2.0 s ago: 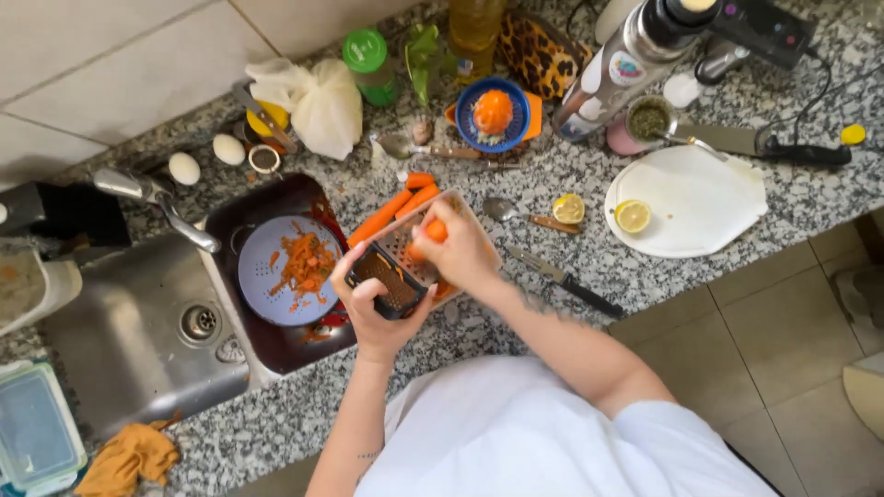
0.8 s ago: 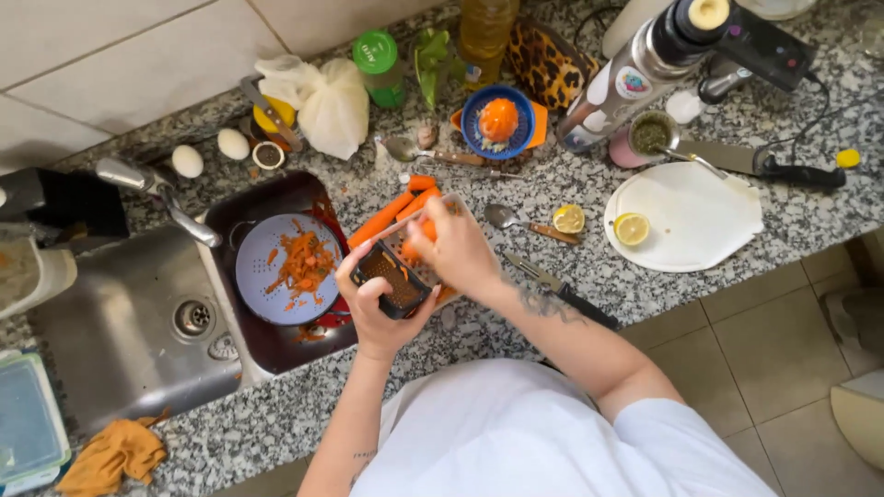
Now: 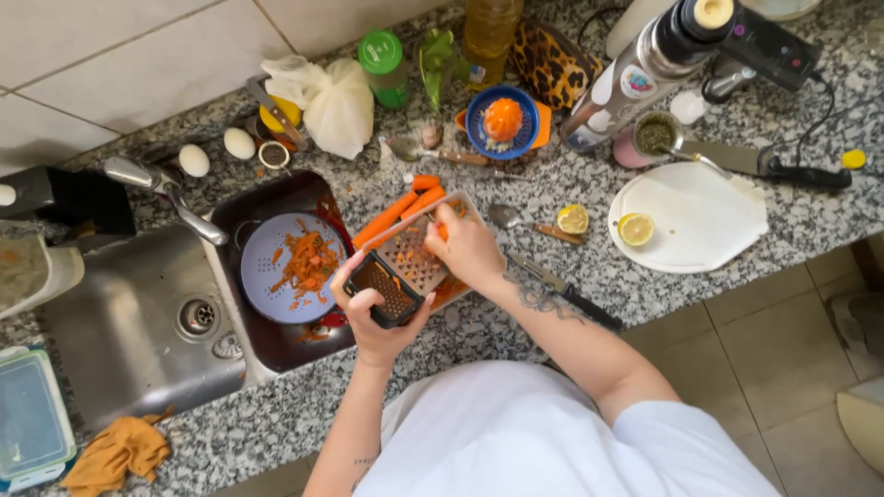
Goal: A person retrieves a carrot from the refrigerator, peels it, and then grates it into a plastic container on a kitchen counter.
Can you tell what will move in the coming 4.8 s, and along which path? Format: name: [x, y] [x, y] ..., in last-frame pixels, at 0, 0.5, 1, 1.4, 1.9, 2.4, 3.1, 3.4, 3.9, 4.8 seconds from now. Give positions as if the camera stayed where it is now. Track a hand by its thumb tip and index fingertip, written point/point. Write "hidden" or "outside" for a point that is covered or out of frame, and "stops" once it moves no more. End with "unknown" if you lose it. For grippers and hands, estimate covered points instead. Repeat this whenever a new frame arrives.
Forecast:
metal box grater with black handle: [396, 272] [400, 271] [407, 267] [411, 264] [407, 276] [422, 270] [415, 268] [418, 268] [420, 268] [407, 267]
left hand: [429, 292]/[379, 306] [437, 285]/[386, 297] [438, 286]/[390, 296] [443, 282]/[396, 290] [441, 286]/[390, 294] [447, 291]/[403, 287] [444, 288]/[400, 282] [447, 288]/[401, 286] [448, 286]/[405, 285] [437, 283]/[389, 295]
right hand: [428, 232]/[439, 230] [409, 243]/[426, 237] [437, 228]/[451, 226] [441, 216]/[449, 211] [409, 238]/[414, 224] [441, 217]/[443, 211] [415, 229]/[407, 192] [423, 220]/[417, 195] [415, 227]/[414, 212] [427, 221]/[437, 220]

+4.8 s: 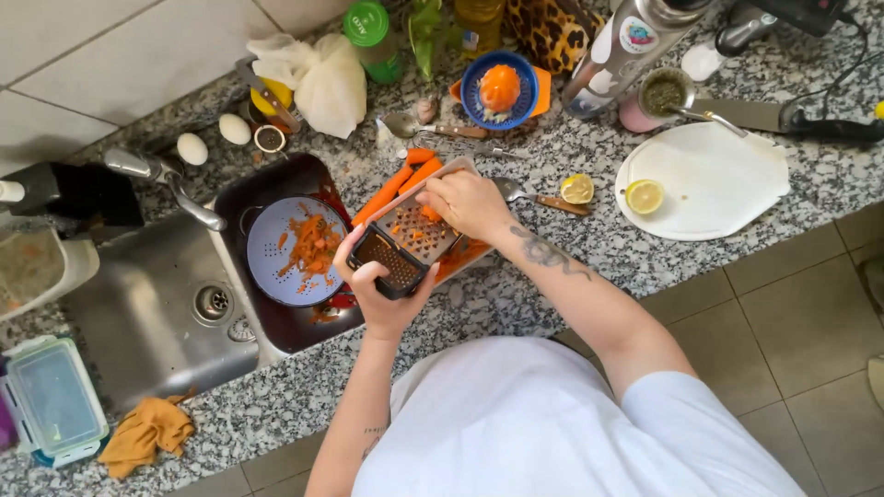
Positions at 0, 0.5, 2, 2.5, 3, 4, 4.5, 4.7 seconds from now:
metal box grater with black handle: [401, 247] [405, 249] [403, 247] [409, 239] [406, 243] [416, 238] stops
short peeled carrot piece: [431, 213] hidden hidden hidden [425, 220] [451, 219] [464, 219] [456, 223]
right hand: [424, 199]/[435, 199] [427, 202]/[447, 217] [401, 218]/[431, 231] [432, 198]/[455, 211] [422, 206]/[446, 220] [498, 220]/[493, 208] [466, 223]/[464, 215] [456, 217]/[456, 216]

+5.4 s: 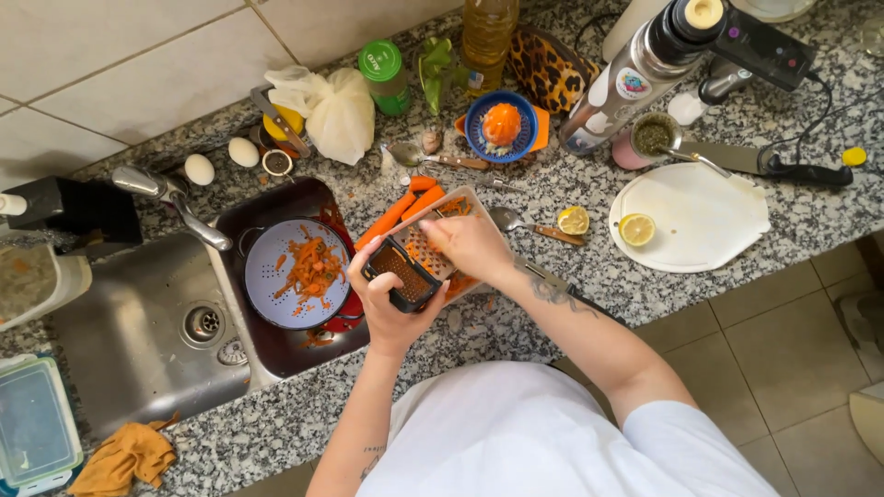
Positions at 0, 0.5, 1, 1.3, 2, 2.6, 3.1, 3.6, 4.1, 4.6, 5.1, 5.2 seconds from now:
metal box grater with black handle: [412, 264] [412, 261] [413, 262] [416, 258] [422, 254] [441, 241] stops
short peeled carrot piece: [448, 237] [439, 231] hidden hidden hidden [503, 256] [418, 330] hidden hidden hidden hidden hidden
long peeled carrot: [385, 220] [385, 220] [385, 220] [385, 220] [385, 220] [385, 220] [385, 220] [385, 220] [322, 235] [422, 316] [397, 332] [395, 341]
left hand: [445, 279]/[396, 287] [443, 278]/[394, 287] [449, 280]/[399, 282] [446, 271]/[399, 280] [453, 276]/[409, 275] [464, 330]/[459, 324] [413, 333]/[412, 326] [339, 275]/[329, 257] [314, 265]/[304, 253] [408, 361]/[401, 333] [373, 320]/[346, 304] [336, 307]/[328, 307]
right hand: [423, 228]/[434, 246] [430, 217]/[438, 238] [413, 226]/[421, 239] [418, 227]/[427, 232] [444, 225]/[468, 242] [501, 263]/[502, 259] [430, 337]/[422, 328] [385, 337]/[352, 330] [425, 334]/[410, 328] [407, 356]/[392, 320] [405, 337]/[380, 330] [404, 351]/[384, 342]

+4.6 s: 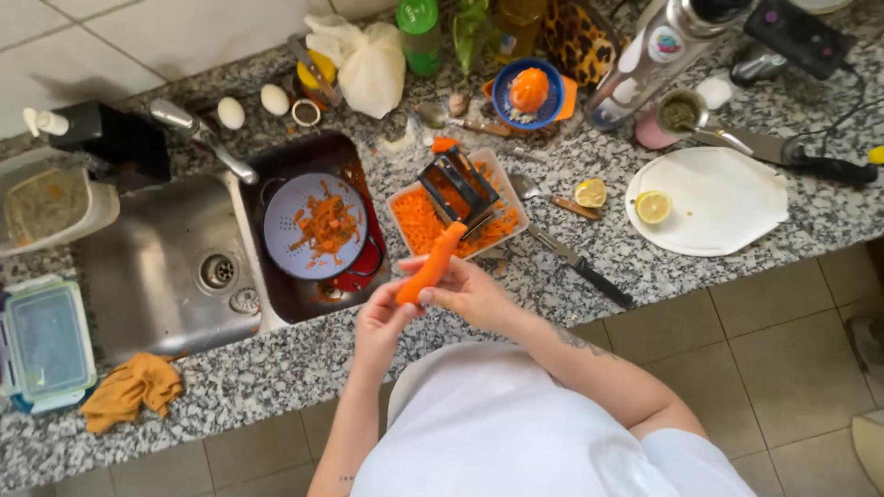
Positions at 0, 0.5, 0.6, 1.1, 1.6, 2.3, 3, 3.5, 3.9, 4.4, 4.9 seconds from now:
metal box grater with black handle: [459, 191] [459, 191] [459, 191] [459, 191] [434, 210] [431, 215] [437, 210] [433, 214] [429, 214] stops
long peeled carrot: [432, 264] [408, 274] [404, 284] [577, 210] [520, 184] [473, 175] [480, 166] [456, 185] [469, 177] [477, 181] [447, 202]
left hand: [415, 304]/[411, 279] [387, 253]/[363, 233] [352, 241]/[344, 240] [449, 213]/[413, 177] [463, 240]/[411, 212] [453, 232]/[409, 219] [458, 231]/[414, 216] [458, 231]/[413, 216] [454, 230]/[409, 220] [455, 237]/[415, 211] [447, 238]/[413, 214]
right hand: [416, 293]/[404, 259] [416, 274]/[391, 270] [414, 288]/[394, 282] [566, 228]/[583, 198] [529, 172]/[542, 166] [459, 171]/[474, 159] [465, 164]/[480, 152] [443, 176]/[460, 161] [456, 172]/[472, 159] [468, 174]/[480, 173] [442, 201]/[452, 194]

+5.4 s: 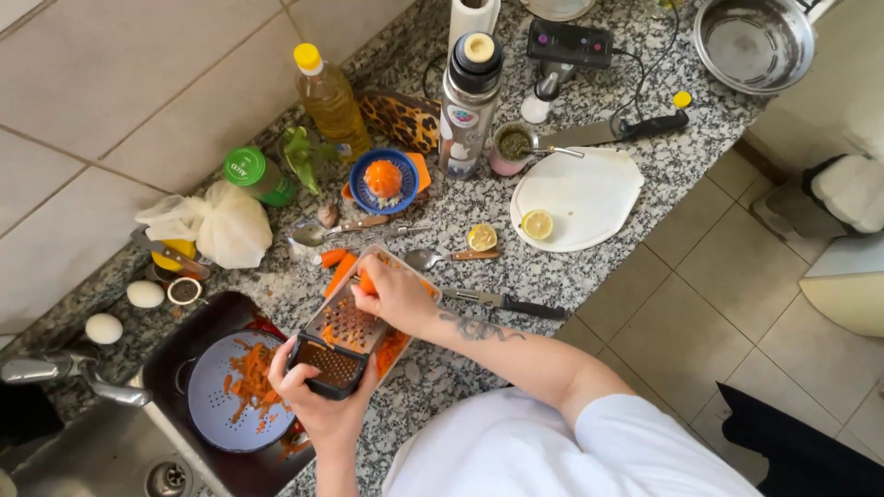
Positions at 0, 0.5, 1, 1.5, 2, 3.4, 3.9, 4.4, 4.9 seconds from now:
long peeled carrot: [366, 283] [344, 326] [364, 284] [343, 324] [372, 286] [359, 280] [358, 309] [368, 284] [351, 310]
right hand: [352, 289]/[361, 276] [327, 334]/[341, 317] [350, 293]/[362, 276] [330, 334]/[340, 313] [362, 292]/[351, 272] [350, 277]/[358, 274] [341, 309]/[349, 302] [354, 280]/[365, 275] [331, 306]/[346, 302]

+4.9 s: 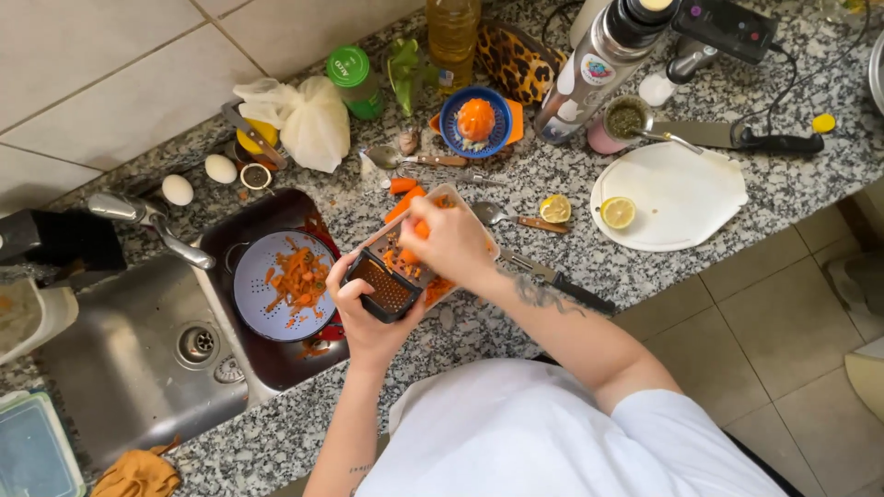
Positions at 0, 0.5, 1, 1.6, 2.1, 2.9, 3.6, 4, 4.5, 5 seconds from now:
long peeled carrot: [416, 237] [429, 211] [413, 230] [411, 229] [435, 221] [411, 250] [406, 244] [413, 223] [432, 210] [490, 216]
right hand: [399, 227]/[413, 228] [417, 213]/[425, 210] [399, 222]/[412, 220] [394, 223]/[408, 223] [424, 218]/[434, 221] [390, 248]/[404, 248] [385, 244]/[391, 233] [405, 223]/[405, 214] [422, 212]/[428, 206] [473, 205]/[481, 207]

